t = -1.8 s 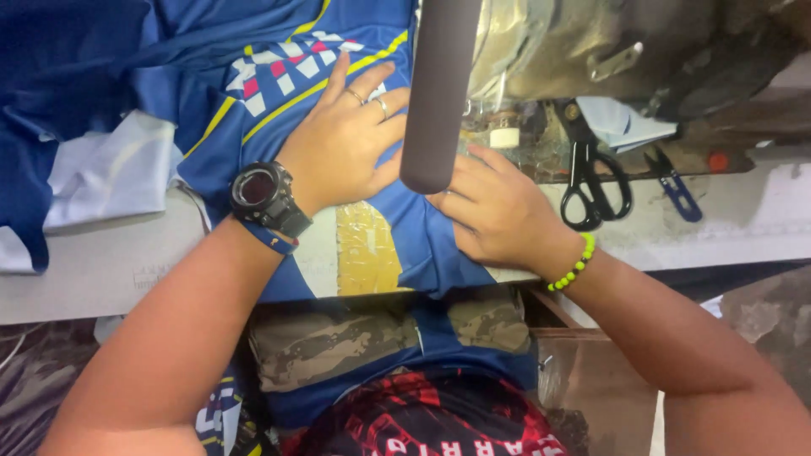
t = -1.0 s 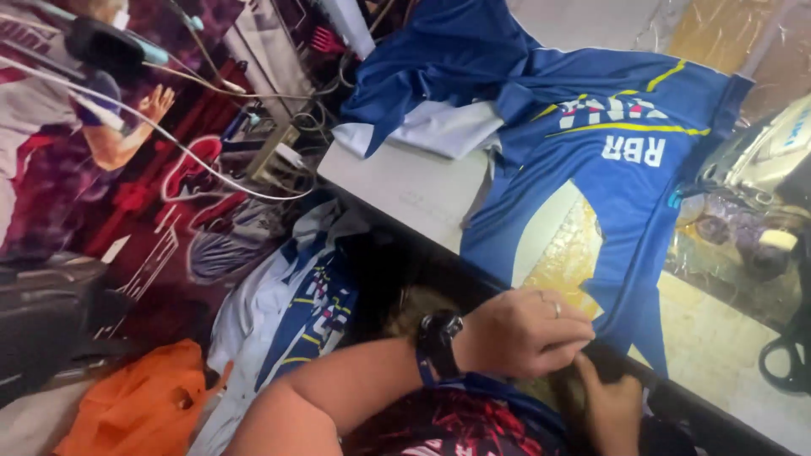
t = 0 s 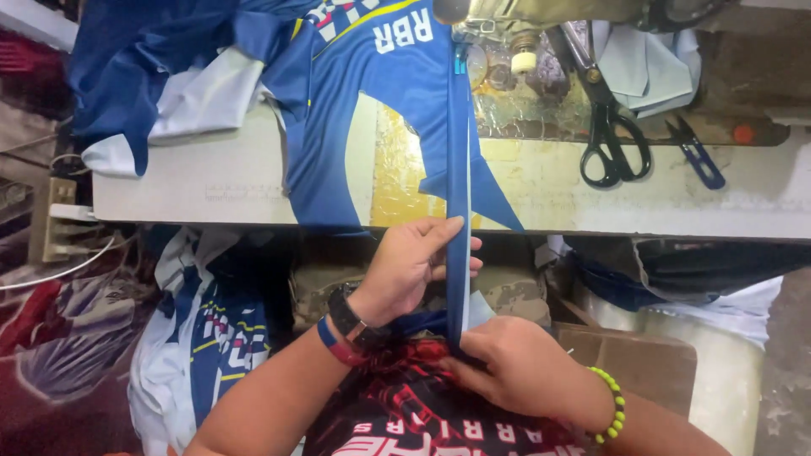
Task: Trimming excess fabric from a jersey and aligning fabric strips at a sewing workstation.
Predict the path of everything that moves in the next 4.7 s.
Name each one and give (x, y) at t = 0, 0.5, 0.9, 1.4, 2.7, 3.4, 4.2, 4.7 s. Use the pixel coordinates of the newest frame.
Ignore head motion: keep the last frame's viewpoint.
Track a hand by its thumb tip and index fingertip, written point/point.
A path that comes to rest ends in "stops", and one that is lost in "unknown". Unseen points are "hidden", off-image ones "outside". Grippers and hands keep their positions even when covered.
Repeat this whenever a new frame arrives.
blue and white jersey: (304, 76) (304, 76) (304, 76) (313, 64) (290, 45) (283, 58) stops
long blue fabric strip: (459, 260) (482, 203) (463, 188) (464, 187) (456, 178) (459, 184) (454, 243) (465, 262)
left hand: (458, 219)/(469, 237) (503, 220)/(491, 221) (455, 248)/(469, 203) (461, 214)/(449, 199) (443, 58)/(437, 51) (303, 150)/(310, 140) (433, 254)/(439, 268) (469, 233)/(474, 248)
right hand: (440, 365)/(482, 365) (477, 163)/(465, 144) (471, 171)/(452, 159) (471, 190)/(456, 176) (466, 137)/(453, 115) (467, 136)/(455, 114) (444, 342)/(463, 344) (461, 367)/(493, 365)

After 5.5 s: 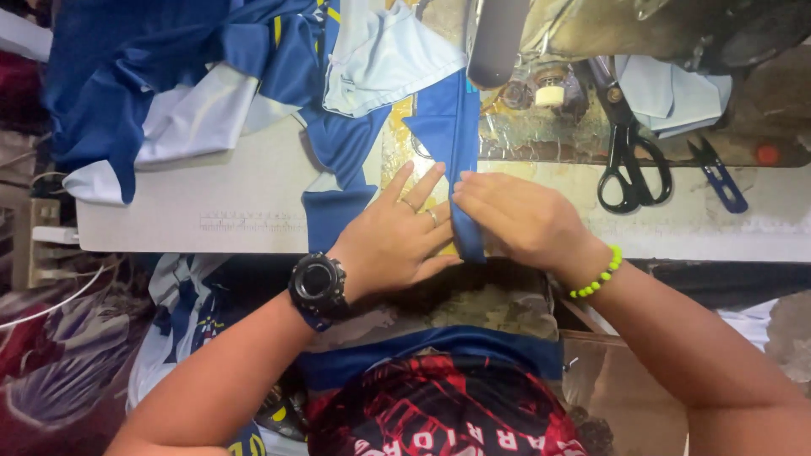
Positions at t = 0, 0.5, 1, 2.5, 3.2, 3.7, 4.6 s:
long blue fabric strip: (466, 222) (467, 213) (463, 210) (468, 280) (506, 196) (529, 185) (498, 211)
left hand: (464, 262)/(467, 212) (464, 227)/(451, 206) (454, 138)/(459, 111) (453, 261)/(470, 268) (497, 223)/(489, 218) (479, 225)/(477, 161) (469, 233)/(477, 187)
right hand: (476, 216)/(456, 197) (473, 222)/(460, 204) (473, 214)/(464, 192) (457, 371)/(469, 373) (528, 161)/(493, 149) (555, 100)/(539, 100) (500, 164)/(486, 150)

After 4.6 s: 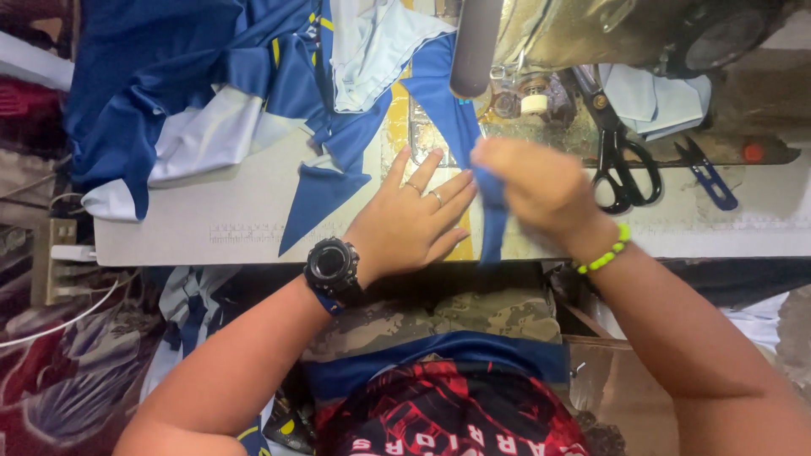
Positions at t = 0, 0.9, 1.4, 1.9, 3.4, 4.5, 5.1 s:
blue and white jersey: (279, 82) (277, 87) (276, 84) (272, 73) (261, 66) stops
long blue fabric strip: (492, 209) (466, 210) (467, 211) (460, 205) (445, 171) (470, 269) (435, 388)
large black scissors: (615, 142) (615, 142) (615, 142) (615, 142) (614, 134) (614, 215) (610, 142)
left hand: (466, 233)/(473, 190) (445, 164)/(456, 142) (443, 166)/(459, 144) (446, 140)/(461, 123) (473, 191)/(454, 192) (478, 249)/(478, 269) (457, 176)/(454, 166)
right hand: (491, 164)/(478, 152) (472, 194)/(457, 186) (467, 205)/(460, 189) (462, 191)/(466, 170) (613, 189)/(635, 159) (616, 249)/(665, 235) (598, 182)/(615, 162)

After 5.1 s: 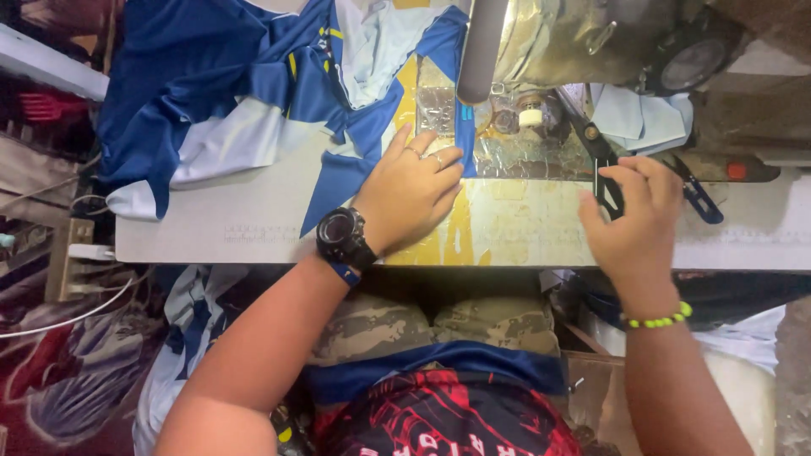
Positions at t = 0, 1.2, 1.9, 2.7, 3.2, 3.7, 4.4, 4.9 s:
blue and white jersey: (285, 82) (261, 79) (274, 113) (267, 101) stops
long blue fabric strip: (437, 365) (437, 365) (437, 365) (467, 375) (452, 374) (519, 358) (462, 323) (407, 399)
left hand: (459, 185)/(456, 177) (461, 29)/outside (386, 220)/(402, 227) (431, 350)/(426, 343) (399, 356)/(404, 350) (423, 363)/(427, 314) (455, 288)/(453, 279) (456, 348)/(441, 329)
right hand: (590, 195)/(606, 176) (598, 198)/(601, 194) (597, 198)/(604, 194) (516, 348)/(516, 334) (513, 327)/(514, 331) (593, 338)/(586, 303) (485, 277)/(482, 268) (463, 318)/(468, 323)

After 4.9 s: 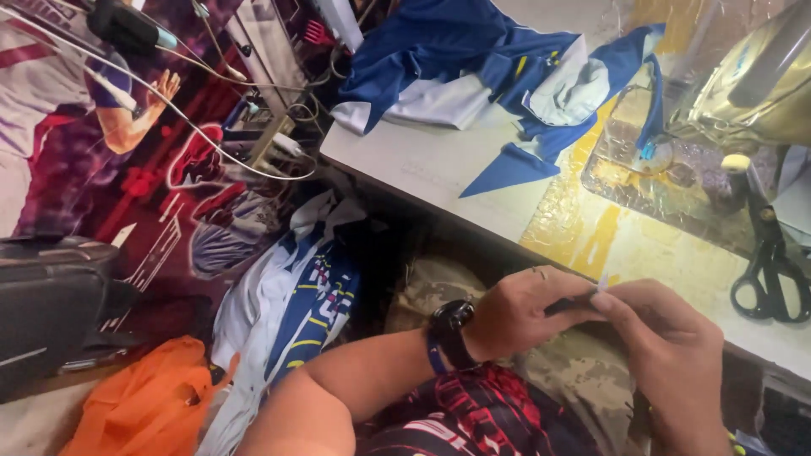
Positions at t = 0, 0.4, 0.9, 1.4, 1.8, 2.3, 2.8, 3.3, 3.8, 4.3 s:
long blue fabric strip: (585, 300) (600, 301) (665, 255) (695, 249) (617, 273) (617, 269) (634, 259) (625, 241) (650, 209) (643, 200)
left hand: (595, 313)/(593, 288) (593, 287)/(601, 278) (641, 232)/(645, 228) (622, 234)/(615, 219) (617, 241)/(612, 234) (632, 232)/(615, 240) (623, 208)/(615, 210) (632, 186)/(613, 194) (641, 172)/(625, 167) (627, 177)/(620, 172)
right hand: (601, 298)/(603, 305) (563, 322)/(590, 264) (569, 296)/(584, 268) (621, 361)/(668, 350) (569, 298)/(568, 289) (569, 300)/(558, 301) (571, 294)/(563, 299) (564, 298)/(567, 291) (617, 261)/(613, 251) (614, 247)/(604, 242)

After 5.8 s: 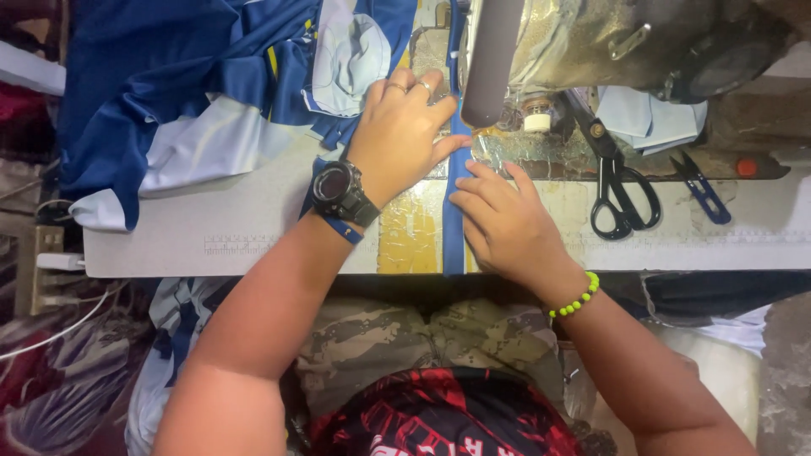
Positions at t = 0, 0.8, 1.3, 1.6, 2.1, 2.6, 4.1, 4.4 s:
blue and white jersey: (247, 82) (247, 82) (235, 89) (240, 77) (220, 136) (261, 177) (247, 232) (247, 232)
long blue fabric strip: (454, 215) (449, 199) (437, 213) (437, 213) (437, 213) (437, 213) (452, 361) (458, 385)
left hand: (466, 139)/(447, 109) (472, 123)/(447, 86) (362, 56)/(377, 63) (331, 66)/(318, 59) (259, 200)/(270, 172) (369, 163)/(381, 139) (445, 317)/(436, 348) (450, 299)/(466, 305)

